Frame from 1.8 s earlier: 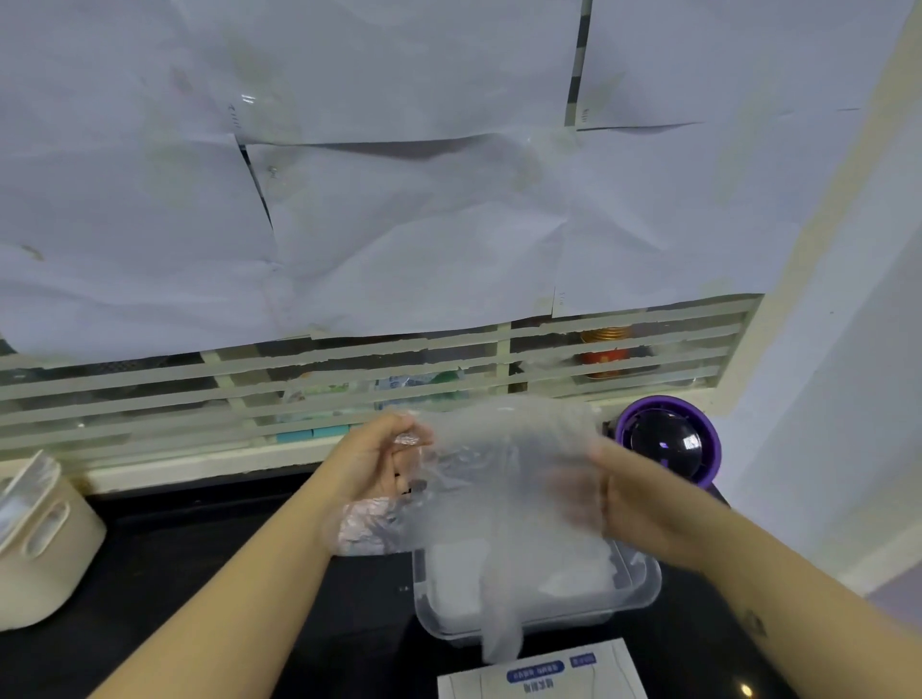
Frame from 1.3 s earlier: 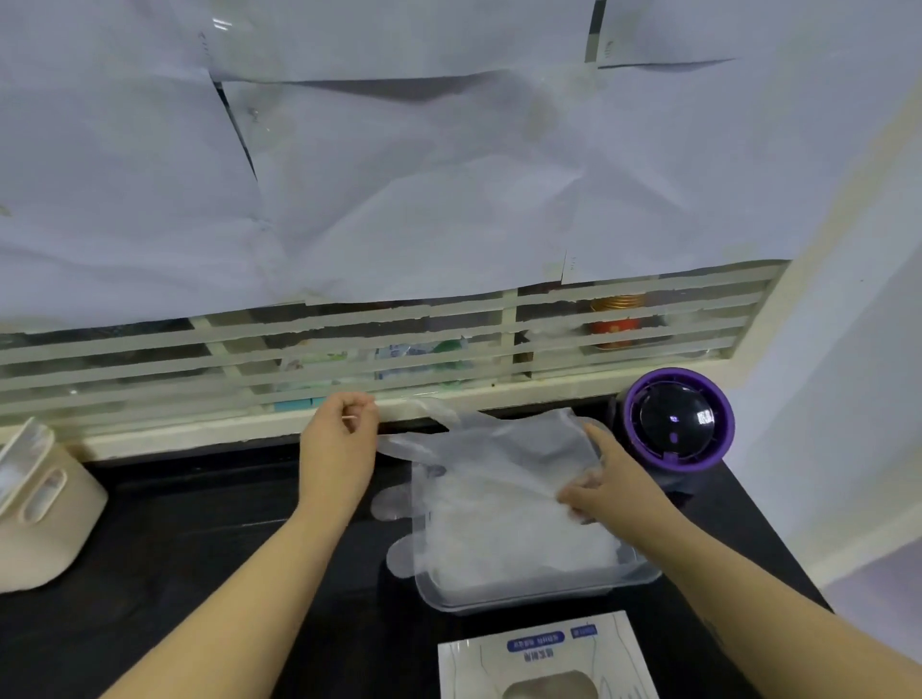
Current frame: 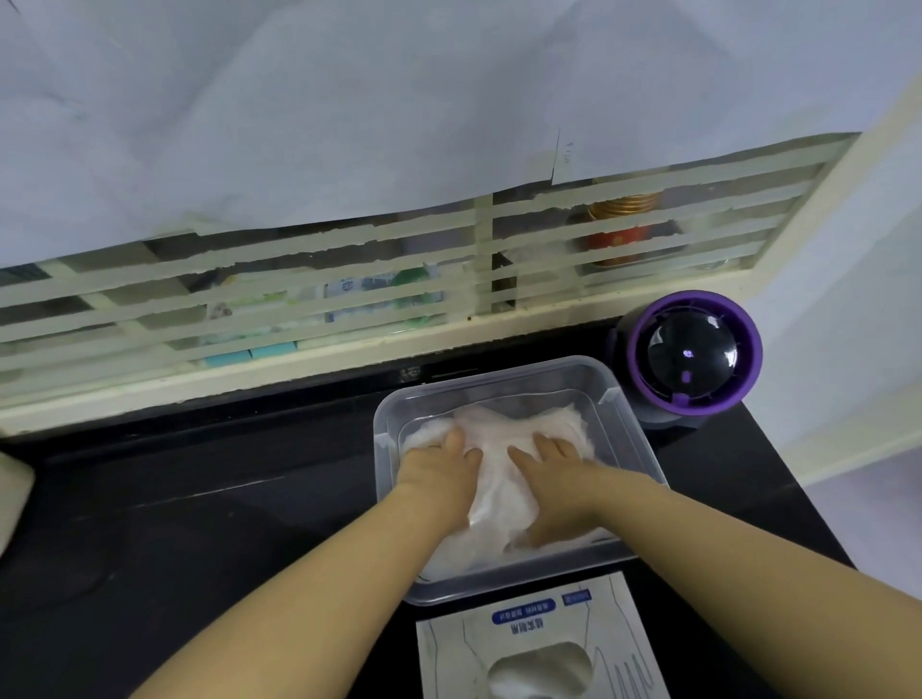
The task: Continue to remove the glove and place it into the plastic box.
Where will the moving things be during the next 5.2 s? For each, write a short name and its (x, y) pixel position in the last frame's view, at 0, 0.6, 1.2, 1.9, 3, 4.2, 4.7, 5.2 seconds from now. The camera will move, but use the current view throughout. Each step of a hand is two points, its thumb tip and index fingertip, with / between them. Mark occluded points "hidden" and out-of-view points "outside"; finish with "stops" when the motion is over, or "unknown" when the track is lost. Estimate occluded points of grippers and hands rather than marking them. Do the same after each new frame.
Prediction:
bunch of clear plastic gloves: hidden hidden hidden hidden outside (615, 588) (552, 540) (301, 516)
left hand: (461, 502)/(474, 438) (479, 490)/(492, 439) (476, 687)/(503, 641) outside/(496, 638) outside/(492, 637) (630, 594)/(614, 567) (481, 483)/(519, 461) (314, 402)/(294, 466)
right hand: (512, 538)/(507, 436) (521, 508)/(507, 448) outside/(503, 680) (527, 688)/(510, 655) (544, 690)/outside unknown

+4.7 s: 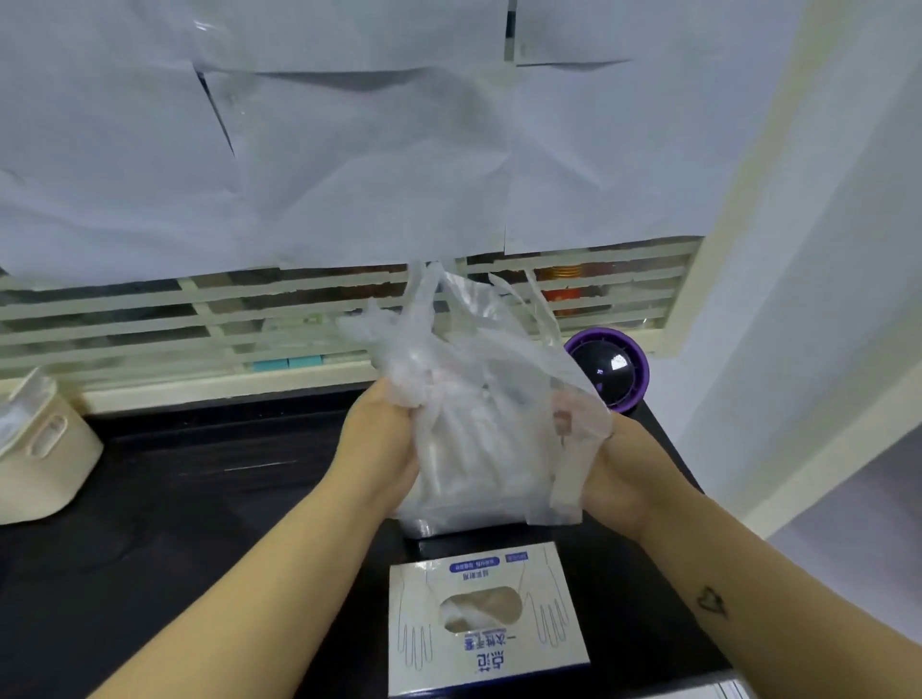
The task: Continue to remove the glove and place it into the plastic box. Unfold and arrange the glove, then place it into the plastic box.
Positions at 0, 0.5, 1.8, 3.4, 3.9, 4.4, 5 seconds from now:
bunch of clear plastic gloves: (468, 411) (327, 416) (339, 440) (368, 454) (362, 445) (415, 366) (392, 327)
clear plastic glove: hidden (536, 394) (439, 372) (460, 451) (465, 461) (450, 449) (450, 449)
left hand: (434, 384)/(455, 373) (344, 349)/(328, 385) (390, 372)/(394, 392) (438, 461)/(440, 451) (435, 474)/(429, 472) (433, 292)/(436, 285) (333, 258)/(406, 272)
right hand: (550, 399)/(528, 390) (525, 354)/(507, 384) (487, 376)/(478, 367) (468, 477)/(452, 438) (489, 498)/(472, 428) (459, 360)/(444, 353) (458, 344)/(466, 321)

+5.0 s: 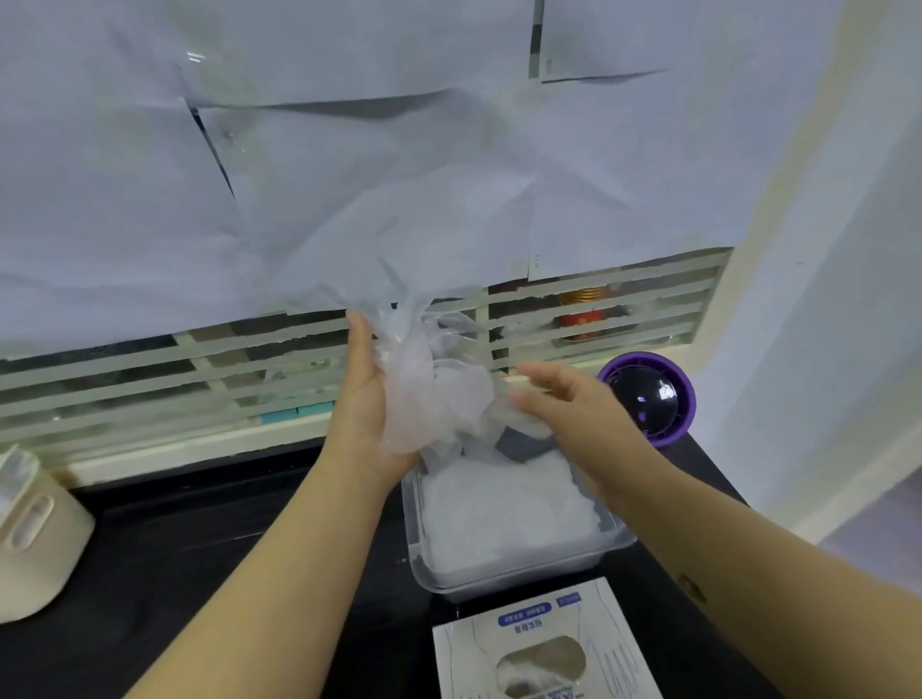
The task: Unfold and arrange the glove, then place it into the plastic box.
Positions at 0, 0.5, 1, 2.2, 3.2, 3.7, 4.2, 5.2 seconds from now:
bunch of clear plastic gloves: (432, 382) (456, 375) (457, 369) (334, 427) (375, 547) (319, 597) (374, 492) (387, 571)
clear plastic glove: hidden hidden hidden (518, 380) (506, 404) (484, 461) (506, 403) (528, 494)
left hand: (359, 308)/(445, 318) (445, 331)/(463, 333) (419, 332)/(457, 326) (298, 339)/(334, 356) (494, 447)/(492, 452) (400, 486)/(422, 484) (423, 394)/(429, 387) (481, 505)/(497, 493)
right hand: (506, 393)/(508, 364) (514, 361)/(573, 295) (488, 402)/(484, 410) (574, 386)/(558, 388) (535, 374)/(532, 392) (539, 438)/(545, 461) (496, 358)/(497, 378) (550, 450)/(554, 457)

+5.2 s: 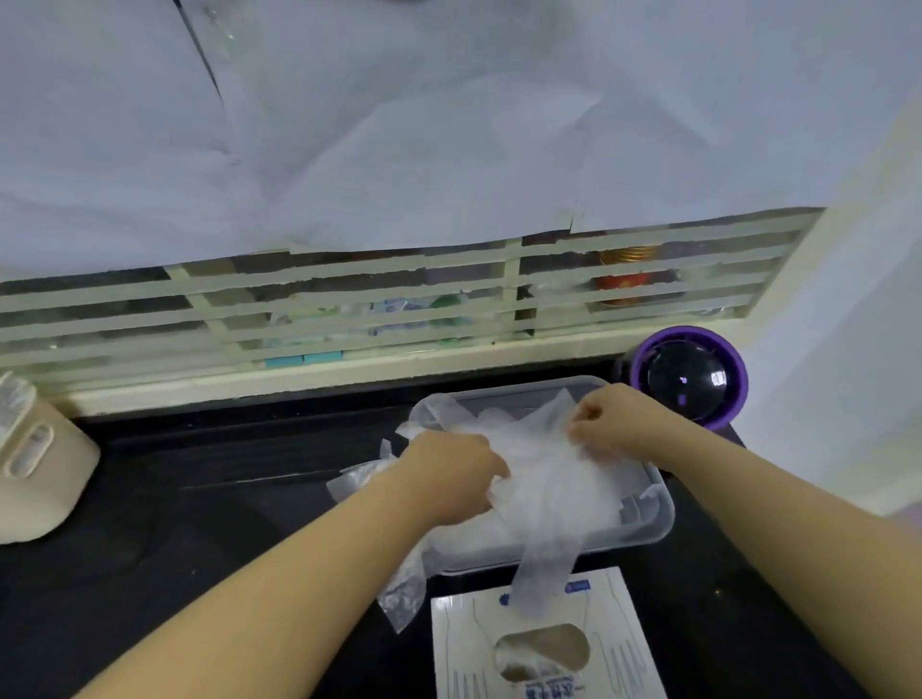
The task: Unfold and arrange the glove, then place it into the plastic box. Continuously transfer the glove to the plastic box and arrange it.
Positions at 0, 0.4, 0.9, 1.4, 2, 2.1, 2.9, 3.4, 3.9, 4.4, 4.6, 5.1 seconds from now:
bunch of clear plastic gloves: (386, 540) (389, 495) (363, 503) (393, 456) (401, 455) (379, 496) (462, 340) (481, 364) (351, 495) (379, 534) (360, 533) (351, 544)
clear plastic glove: (547, 483) (520, 481) (509, 475) (514, 487) (508, 486) (517, 499) (517, 499) (517, 499) (517, 499) hidden hidden hidden
clear plastic glove: hidden hidden hidden hidden hidden hidden hidden hidden (602, 343) (510, 370) (502, 389) (498, 445)
left hand: (491, 481)/(509, 468) (497, 463)/(515, 455) (473, 477)/(483, 473) (460, 479)/(472, 481) (467, 488)/(478, 481) (490, 469)/(500, 460) (412, 294)/(432, 281) (476, 318)/(514, 296) (374, 346)/(413, 387) (465, 419)/(491, 395) (442, 429)/(464, 412) (419, 391)/(435, 370)
right hand: (574, 428)/(577, 435) (521, 486)/(501, 468) (540, 476)/(513, 460) (553, 484)/(508, 464) (518, 536)/(499, 470) (517, 524)/(502, 465) (564, 335)/(587, 299) (508, 313)/(511, 319) (621, 301)/(639, 304) (560, 349)/(541, 364) (560, 362)/(571, 341) (561, 421)/(569, 405)

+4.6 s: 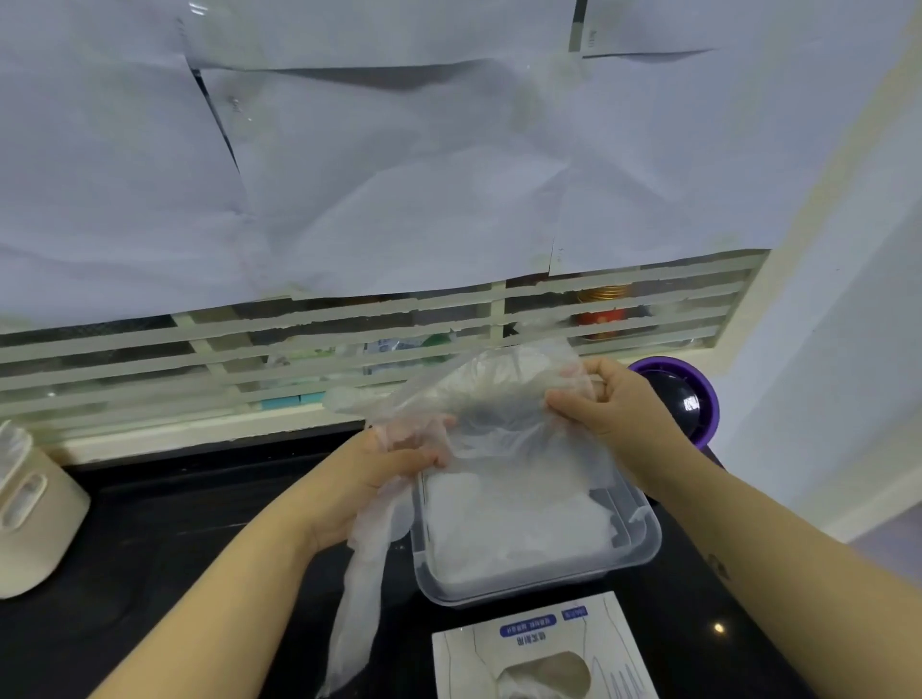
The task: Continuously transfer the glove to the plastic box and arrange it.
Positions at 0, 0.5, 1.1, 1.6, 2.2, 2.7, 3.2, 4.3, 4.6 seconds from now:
bunch of clear plastic gloves: (367, 562) (357, 575) (393, 497) (411, 523) (442, 458) (494, 405) (505, 464) (458, 459) (401, 484)
clear plastic glove: (497, 418) (494, 473) (519, 510) (513, 515) (524, 528) (524, 528) hidden hidden hidden
clear plastic glove: hidden hidden hidden hidden hidden hidden hidden (598, 431) (579, 369)
left hand: (442, 459)/(462, 442) (418, 424)/(433, 405) (515, 521)/(523, 489) (508, 551)/(495, 481) (420, 315)/(445, 307) (397, 327)/(416, 326) (531, 419)/(514, 368) (433, 378)/(457, 408) (459, 348)/(494, 423)
right hand: (547, 393)/(556, 374) (551, 450)/(558, 435) (521, 509)/(510, 475) (554, 546)/(516, 485) (475, 442)/(475, 408) (559, 371)/(562, 391) (542, 399)/(529, 405) (591, 379)/(569, 388) (549, 347)/(557, 361)

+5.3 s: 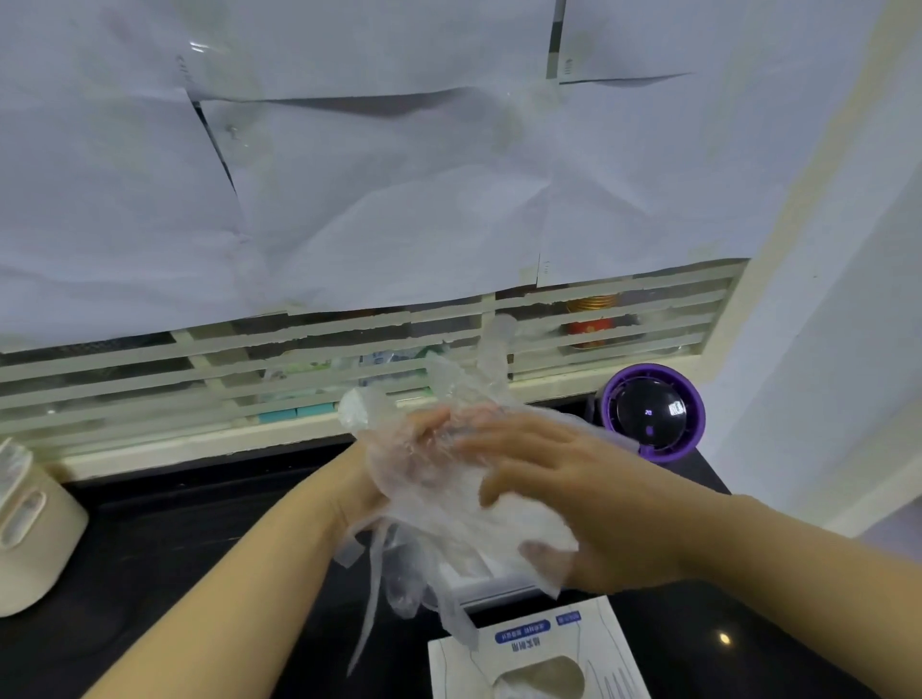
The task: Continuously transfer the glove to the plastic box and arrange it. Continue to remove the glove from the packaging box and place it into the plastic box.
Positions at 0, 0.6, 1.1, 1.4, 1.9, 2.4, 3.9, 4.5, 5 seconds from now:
bunch of clear plastic gloves: (396, 533) (380, 481) (319, 485) (321, 451) (359, 512) (398, 499) (471, 427) (444, 425) (499, 462)
clear plastic glove: (475, 468) (489, 436) (484, 480) (496, 494) (500, 512) (500, 525) (530, 536) (530, 536) hidden
left hand: (442, 414)/(472, 448) (416, 375)/(454, 388) (298, 393)/(314, 377) (471, 421)/(480, 405) (477, 522)/(476, 491) (477, 553)/(473, 487) (450, 372)/(458, 334) (416, 361)/(410, 319) (442, 417)/(445, 413)
right hand: (513, 547)/(480, 511) (520, 408)/(534, 327) (546, 465)/(512, 421) (549, 474)/(512, 450) (504, 498)/(488, 463) (508, 566)/(496, 485) (543, 370)/(522, 364) (567, 485)/(545, 438) (528, 409)/(534, 410)

